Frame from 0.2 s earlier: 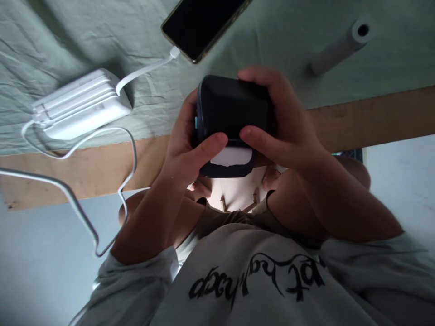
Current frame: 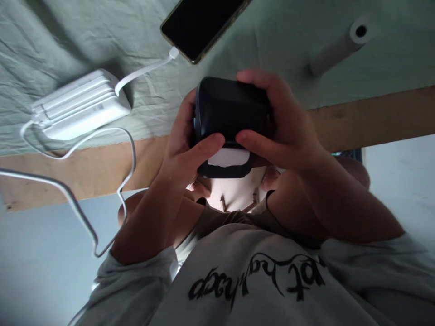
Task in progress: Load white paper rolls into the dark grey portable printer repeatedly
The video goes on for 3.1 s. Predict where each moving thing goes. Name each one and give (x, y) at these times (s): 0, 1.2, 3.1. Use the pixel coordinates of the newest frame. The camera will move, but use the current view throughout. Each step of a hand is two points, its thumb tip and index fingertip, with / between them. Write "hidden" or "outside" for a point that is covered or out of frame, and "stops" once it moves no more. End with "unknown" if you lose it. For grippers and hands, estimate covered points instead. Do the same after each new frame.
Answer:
white paper roll with wide core: (229, 158) (223, 151) (290, 78)
right hand: (236, 143)/(230, 85) (238, 159)/(237, 81) (275, 105)/(287, 56)

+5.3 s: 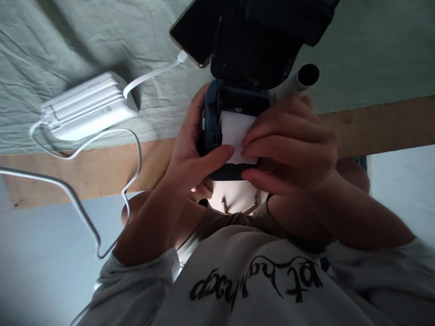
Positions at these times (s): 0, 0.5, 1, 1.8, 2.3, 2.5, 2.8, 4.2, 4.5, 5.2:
white paper roll with narrow core: (238, 134) (238, 148) (237, 160) (235, 158) (237, 158) (239, 163) (237, 165) (261, 128) (409, 29) (368, 51)

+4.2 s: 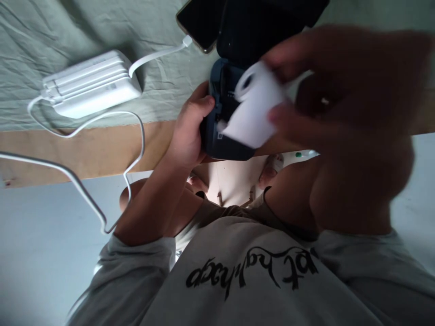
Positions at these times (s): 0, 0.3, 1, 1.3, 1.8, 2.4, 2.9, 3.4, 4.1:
white paper roll with wide core: (298, 67) (298, 67) (289, 71) (286, 84) (278, 75) (241, 93) (239, 116) (239, 136) (234, 135)
white paper roll with narrow core: (258, 101) (383, 26) (349, 39) stops
left hand: (210, 96)/(226, 93) (211, 91)/(225, 96) (212, 89)/(232, 89) (210, 88)/(230, 88) (223, 101)/(231, 93) (224, 105)/(232, 92) (235, 126)/(223, 77) (235, 138)/(220, 67) (232, 110)/(232, 89)
right hand: (256, 118)/(250, 79) (361, 37)/(364, 10) (281, 93)/(288, 49) (279, 103)/(275, 71) (283, 102)/(297, 34) (254, 98)/(254, 100) (277, 112)/(280, 100) (317, 88)/(323, 14) (247, 125)/(252, 69)

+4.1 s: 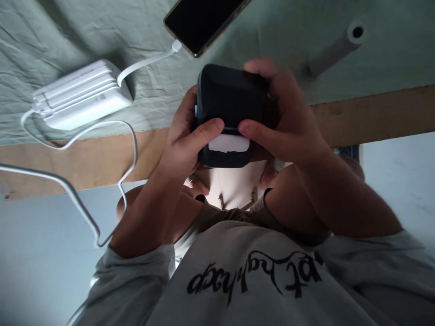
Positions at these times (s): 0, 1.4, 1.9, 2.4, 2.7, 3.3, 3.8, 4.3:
dark grey portable printer: (231, 114) (234, 105) (237, 118) (229, 111) (232, 112) (232, 113) (234, 114) (235, 116)
white paper roll with wide core: (228, 143) (235, 117) (241, 122) (272, 97) (294, 79) (288, 81) stops
white paper roll with narrow core: (337, 49) (337, 49) (337, 49) (337, 49) (337, 49) (339, 44) (351, 47) (249, 98)
left hand: (223, 119)/(222, 96) (202, 97)/(224, 93) (222, 103)/(238, 109) (205, 95)/(212, 85) (209, 98)/(214, 83) (209, 100)/(214, 85) (208, 102)/(217, 83) (217, 121)/(220, 79)
right hand: (240, 133)/(242, 74) (287, 94)/(295, 90) (243, 122)/(240, 93) unknown

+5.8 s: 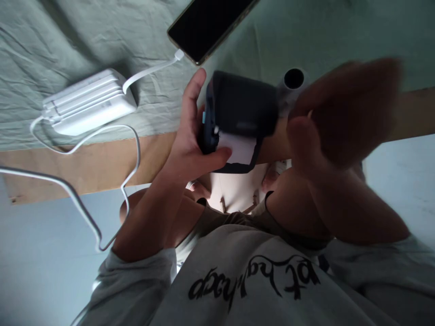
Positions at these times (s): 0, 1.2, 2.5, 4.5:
white paper roll with narrow core: (237, 149) (232, 150) (234, 122) (349, 50)
right hand: (279, 122)/(284, 116) (252, 134)/(272, 155) (245, 104)/(249, 99) (279, 102)/(278, 72)

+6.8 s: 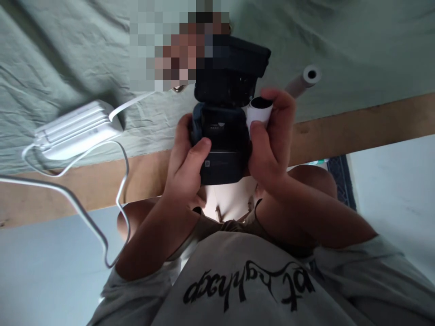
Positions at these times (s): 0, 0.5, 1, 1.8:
dark grey portable printer: (221, 140) (220, 141) (226, 146) (223, 156)
white paper roll with wide core: (258, 115) (265, 110) (332, 143) (271, 116)
right hand: (256, 126)/(257, 98) (256, 125)/(260, 92) (322, 159)/(347, 118) (268, 132)/(279, 97)

